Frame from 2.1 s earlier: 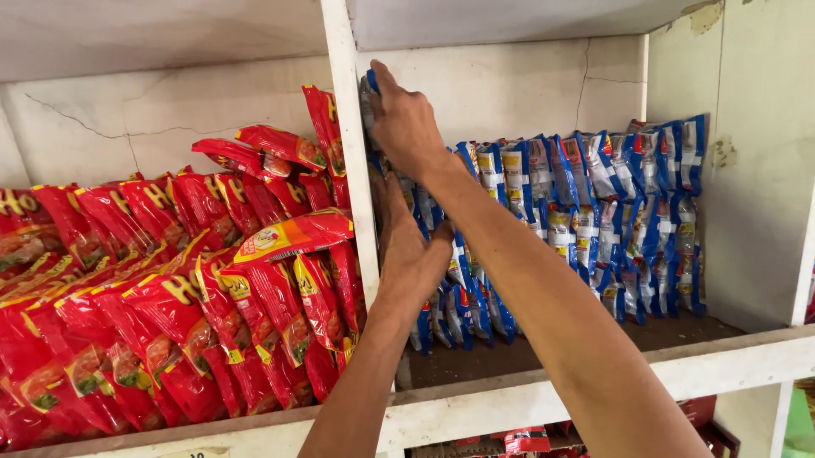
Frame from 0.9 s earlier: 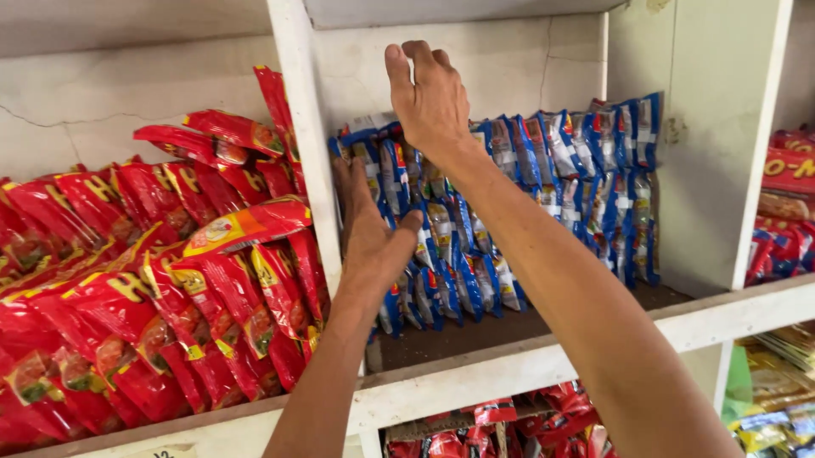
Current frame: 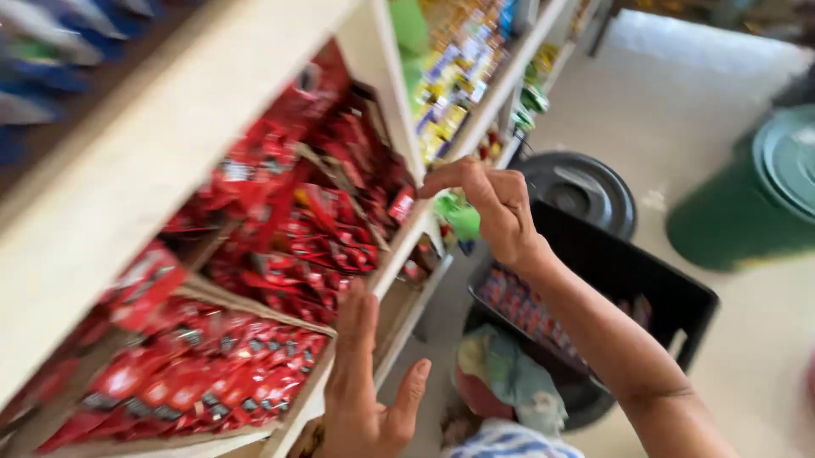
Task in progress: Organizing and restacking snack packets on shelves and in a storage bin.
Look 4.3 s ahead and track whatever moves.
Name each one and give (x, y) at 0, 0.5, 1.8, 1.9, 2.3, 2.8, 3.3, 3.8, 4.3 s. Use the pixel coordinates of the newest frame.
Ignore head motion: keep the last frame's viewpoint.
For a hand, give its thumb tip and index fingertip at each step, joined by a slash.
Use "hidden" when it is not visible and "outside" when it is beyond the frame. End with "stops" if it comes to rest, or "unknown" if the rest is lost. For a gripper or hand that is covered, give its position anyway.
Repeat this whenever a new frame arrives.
blue instant noodle packet: hidden (647, 323) (647, 323) (647, 323) (647, 323) (641, 316) (567, 290) (560, 310) (556, 312)
left hand: (418, 362)/(361, 298) (483, 384)/(472, 355) (578, 367)/(578, 342) (580, 366)/(579, 341) (582, 365)/(580, 343) (576, 324)/(570, 308) (563, 286)/(564, 278) (555, 290)/(562, 290) (545, 290)/(552, 296)
right hand: (469, 170)/(431, 188) (604, 341)/(600, 334) (606, 320)/(619, 310) (599, 317)/(620, 309) (588, 313)/(615, 307) (605, 312)/(616, 300) (565, 308)/(573, 283) (594, 314)/(596, 313) (584, 310)/(617, 299)

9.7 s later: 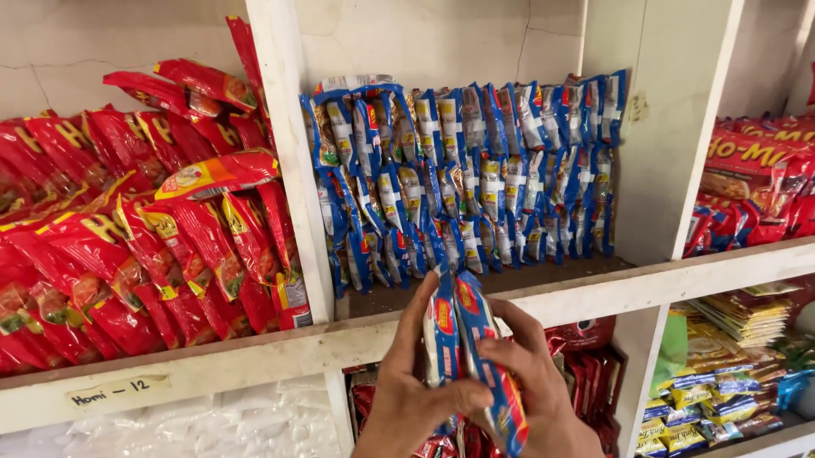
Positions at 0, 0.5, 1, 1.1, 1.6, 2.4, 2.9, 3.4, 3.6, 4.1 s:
blue instant noodle packet: (354, 85) (354, 85) (354, 85) (354, 85) (354, 85) (354, 85) (354, 85) (354, 85) (354, 85) (330, 77)
blue instant noodle packet: (441, 341) (408, 284) (405, 276) (415, 268) (422, 258) (450, 241) (478, 229) (398, 183) (387, 170) (386, 173)
blue instant noodle packet: (488, 356) (503, 279) (457, 276) (465, 268) (469, 260) (484, 236) (507, 209) (455, 153) (415, 109) (379, 58)
left hand: (486, 395)/(433, 276) (408, 285)/(401, 250) (409, 268)/(375, 227) (422, 261)/(388, 219) (428, 263)/(390, 202) (422, 197)/(412, 180) (450, 163)/(387, 124) (424, 205)/(375, 138) (411, 204)/(391, 150) (401, 212)/(381, 151)
right hand: (457, 402)/(483, 341) (470, 315)/(511, 260) (452, 342)/(437, 293) (450, 335)/(443, 275) (441, 324)/(448, 266) (456, 286)/(468, 238) (472, 260)/(492, 220) (465, 174)/(438, 117) (447, 125)/(410, 91) (402, 81)/(384, 43)

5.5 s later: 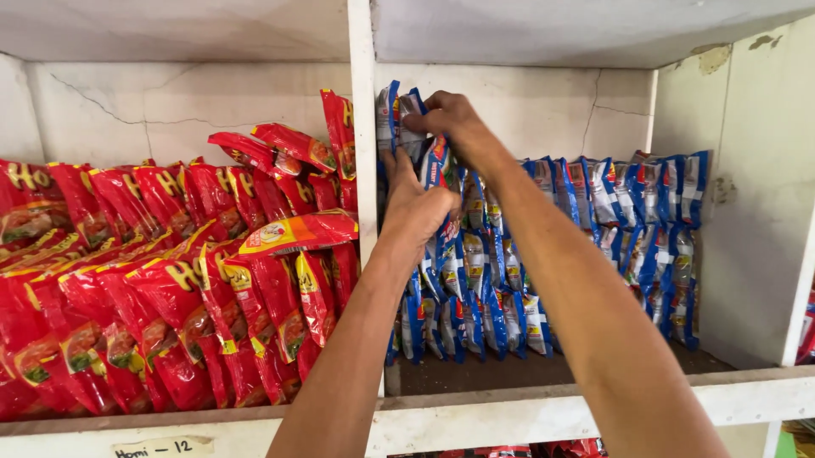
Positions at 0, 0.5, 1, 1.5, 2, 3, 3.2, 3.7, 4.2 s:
blue instant noodle packet: (439, 176) (438, 177) (459, 230) (451, 184) (444, 150) (427, 120) (431, 129) stops
blue instant noodle packet: (411, 121) (410, 123) (399, 108) (408, 120) (419, 116) stops
left hand: (455, 206)/(400, 138) (448, 201)/(397, 152) (479, 270)/(439, 198) (459, 204)/(438, 144) (443, 140)/(425, 105) (415, 121)/(380, 119) (394, 117)/(379, 117) (397, 158)/(401, 152) (484, 351)/(490, 316)
right hand: (408, 119)/(416, 122) (407, 122)/(413, 118) (384, 139)/(401, 95) (421, 74)/(417, 104) (444, 200)/(436, 93) (408, 128)/(427, 106) (430, 89)/(438, 98) (459, 84)/(456, 85) (528, 186)/(532, 167)

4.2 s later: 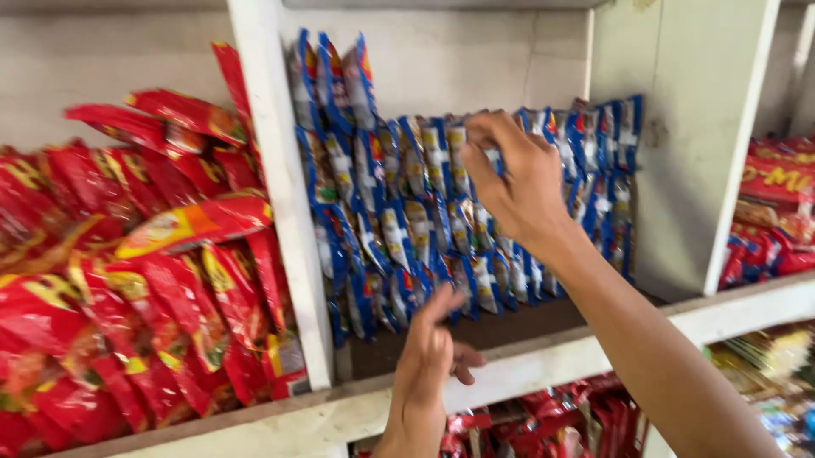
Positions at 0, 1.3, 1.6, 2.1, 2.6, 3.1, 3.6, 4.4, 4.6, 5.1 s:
left hand: (435, 330)/(441, 288) outside outside outside outside outside outside outside outside outside
right hand: (469, 146)/(472, 124) outside outside outside outside outside outside outside outside outside

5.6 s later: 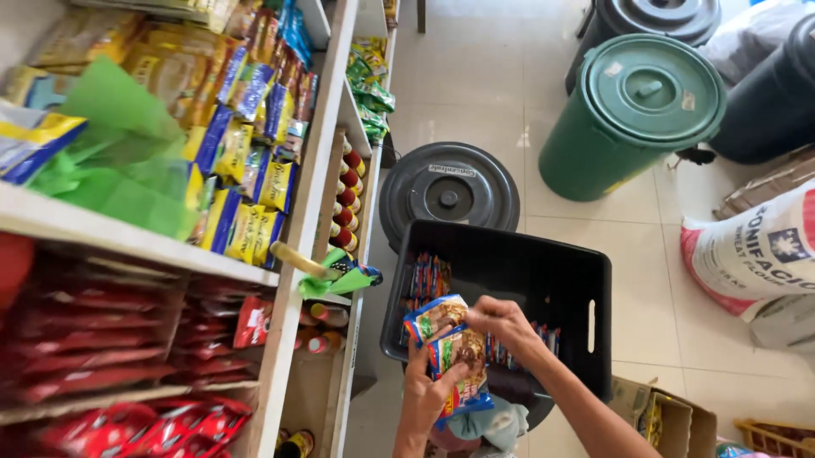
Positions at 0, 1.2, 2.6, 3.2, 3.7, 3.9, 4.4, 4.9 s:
blue instant noodle packet: (434, 322) (417, 387) outside outside outside outside outside outside
blue instant noodle packet: (460, 369) (446, 439) (324, 447) outside outside outside outside outside
left hand: (462, 365)/(451, 330) (454, 441)/(428, 386) outside/(251, 447) outside outside outside outside outside
right hand: (470, 313)/(475, 324) (447, 401)/(451, 392) (411, 398)/(408, 391) outside (319, 439)/(298, 397) (332, 407)/(327, 391) outside outside

